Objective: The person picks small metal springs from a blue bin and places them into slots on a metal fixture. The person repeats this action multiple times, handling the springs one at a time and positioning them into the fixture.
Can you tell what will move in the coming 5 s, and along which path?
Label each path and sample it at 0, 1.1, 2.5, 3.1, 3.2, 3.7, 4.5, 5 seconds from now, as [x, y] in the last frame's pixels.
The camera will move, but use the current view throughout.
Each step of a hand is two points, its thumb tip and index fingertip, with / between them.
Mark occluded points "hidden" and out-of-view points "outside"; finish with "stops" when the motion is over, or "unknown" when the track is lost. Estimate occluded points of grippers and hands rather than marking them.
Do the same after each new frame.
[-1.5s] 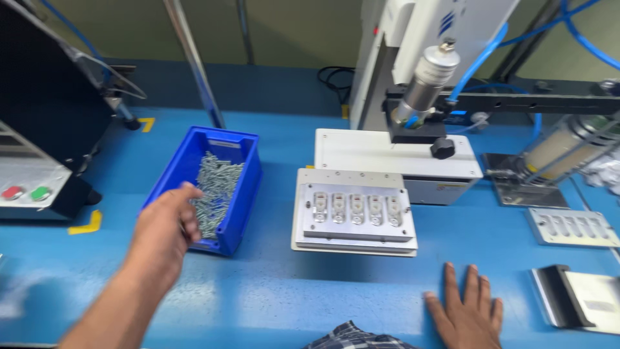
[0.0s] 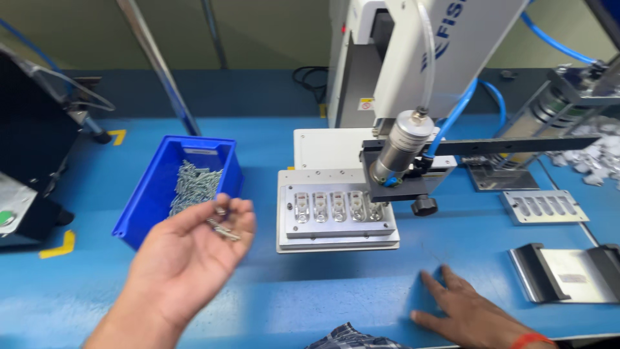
bunch of small metal springs: [223, 226] [374, 265] [409, 251] [383, 255] [382, 255] [379, 254] [402, 201] [365, 219]
small metal spring: hidden hidden hidden hidden hidden [373, 232] [446, 184] hidden
small metal spring: hidden hidden hidden hidden hidden hidden [402, 200] [365, 218]
left hand: [210, 201]/[222, 203] [368, 233]/[386, 233] [408, 239]/[413, 237] [385, 240]/[387, 241] [383, 243]/[384, 240] [386, 244]/[379, 246] [416, 212]/[403, 209] [380, 231]/[374, 218]
right hand: [412, 313]/[425, 275] [455, 228]/[451, 218] [435, 184]/[435, 178] [431, 191]/[429, 183] [428, 190]/[425, 180] [454, 183]/[453, 169] [468, 186]/[464, 179] [430, 193]/[424, 179]

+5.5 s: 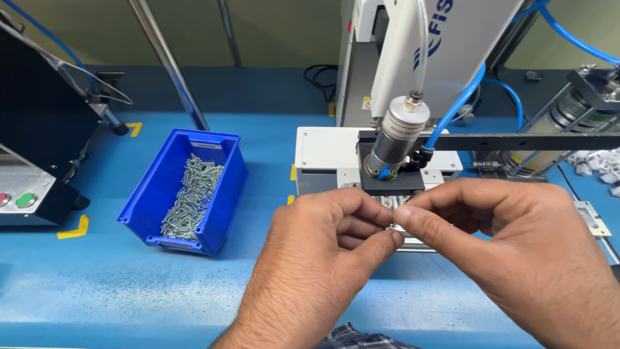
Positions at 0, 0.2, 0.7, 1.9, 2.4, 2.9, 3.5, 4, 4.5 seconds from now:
metal fixture plate with five inserts: [399, 201] [399, 201] [399, 201] [399, 201] [399, 201] [399, 201] [399, 201] [399, 201] [314, 206]
bunch of small metal springs: [393, 228] [398, 228] [380, 225] [321, 227] [251, 210] [233, 232] hidden hidden hidden
small metal spring: [394, 226] [398, 226] [451, 177] hidden hidden hidden hidden hidden hidden
small metal spring: hidden hidden hidden [321, 226] [307, 187] [295, 204] hidden hidden hidden
left hand: [402, 234]/[393, 229] [401, 236]/[391, 235] [370, 202]/[382, 202] [316, 236]/[330, 231] [252, 215]/[273, 215] [228, 231]/[250, 238] [259, 209]/[274, 209] [210, 244]/[226, 246] [194, 260]/[210, 260]
right hand: [418, 223]/[417, 210] [425, 227]/[423, 219] [477, 190]/[476, 181] [332, 233]/[327, 221] [325, 194]/[327, 182] [298, 202]/[304, 193] [289, 204]/[288, 192] [285, 205]/[292, 198] [332, 237]/[327, 180]

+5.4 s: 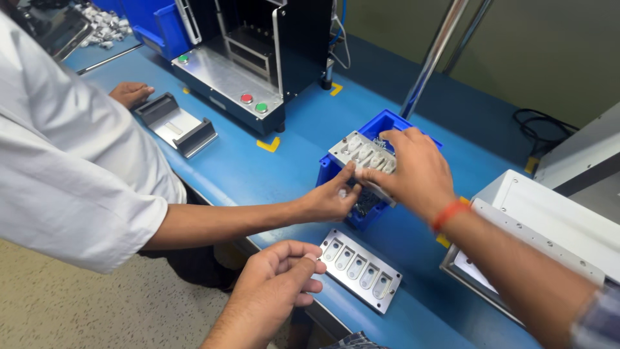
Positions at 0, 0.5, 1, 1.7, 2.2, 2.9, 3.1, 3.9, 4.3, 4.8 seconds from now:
empty five-slot metal plate: [357, 269] [376, 277] outside outside stops
bunch of small metal springs: hidden hidden hidden hidden hidden [369, 191] [375, 183] [374, 182] [373, 176] [372, 174]
left hand: [314, 256]/[320, 255] [368, 250]/[370, 254] [422, 228]/[418, 235] [382, 193]/[387, 184] [358, 209]/[366, 203] [365, 194]/[367, 189] [376, 174]/[375, 173] [376, 172]/[385, 181] [387, 157]/[394, 160] [365, 151]/[386, 158]
right hand: [359, 173]/[383, 135] [373, 312]/[368, 276] outside outside outside outside stops

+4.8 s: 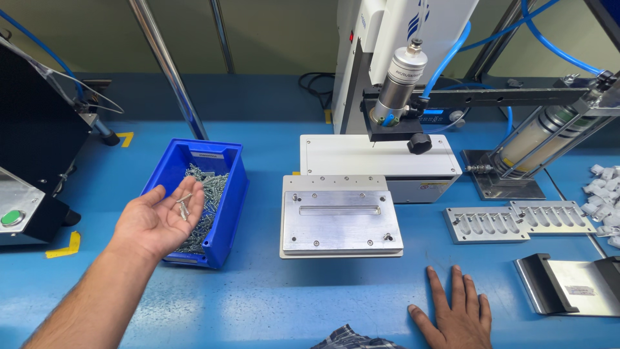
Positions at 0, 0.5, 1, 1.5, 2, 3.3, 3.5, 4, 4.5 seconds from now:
bunch of small metal springs: [183, 206] [182, 203] [180, 200] [179, 196] [178, 200] [223, 274] [254, 306] hidden hidden
left hand: [160, 189]/[188, 183] [201, 211]/[192, 214] [183, 199]/[178, 204] [164, 178]/[180, 175] [164, 174]/[175, 176] [222, 254]/[237, 250] [250, 282]/[265, 291] [265, 289]/[268, 318] [275, 283]/[274, 314]
right hand: [413, 308]/[431, 272] [412, 307]/[430, 270] [411, 308]/[429, 272] [414, 309]/[431, 272] [413, 309]/[431, 272] [413, 309]/[432, 273] [415, 309]/[433, 273] [437, 298]/[437, 266] [448, 287]/[451, 252]

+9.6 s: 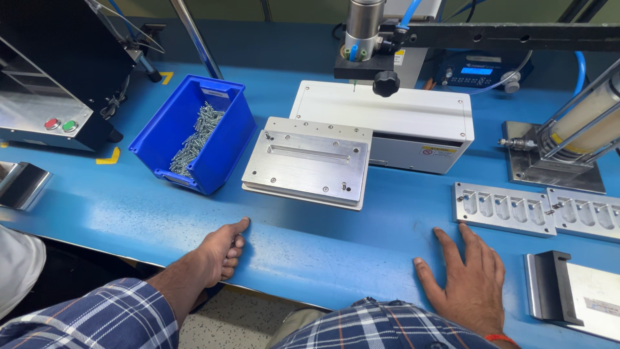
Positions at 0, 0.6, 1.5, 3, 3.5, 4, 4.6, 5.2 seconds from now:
empty five-slot metal plate: hidden hidden hidden [219, 236] [254, 230] [386, 207] [405, 207] [405, 207]
left hand: [245, 220]/[236, 244] [245, 220]/[235, 246] [245, 219]/[235, 245] [114, 207]/[94, 211] [89, 208]/[74, 216] [79, 216]/[78, 218] [92, 219]/[95, 215] [90, 216]/[93, 210]
right hand: [419, 264]/[437, 234] [421, 264]/[439, 235] [420, 264]/[438, 235] [266, 282]/[267, 241] [305, 256]/[305, 235] [383, 253]/[415, 222] [400, 263]/[411, 236] [394, 266]/[404, 242]

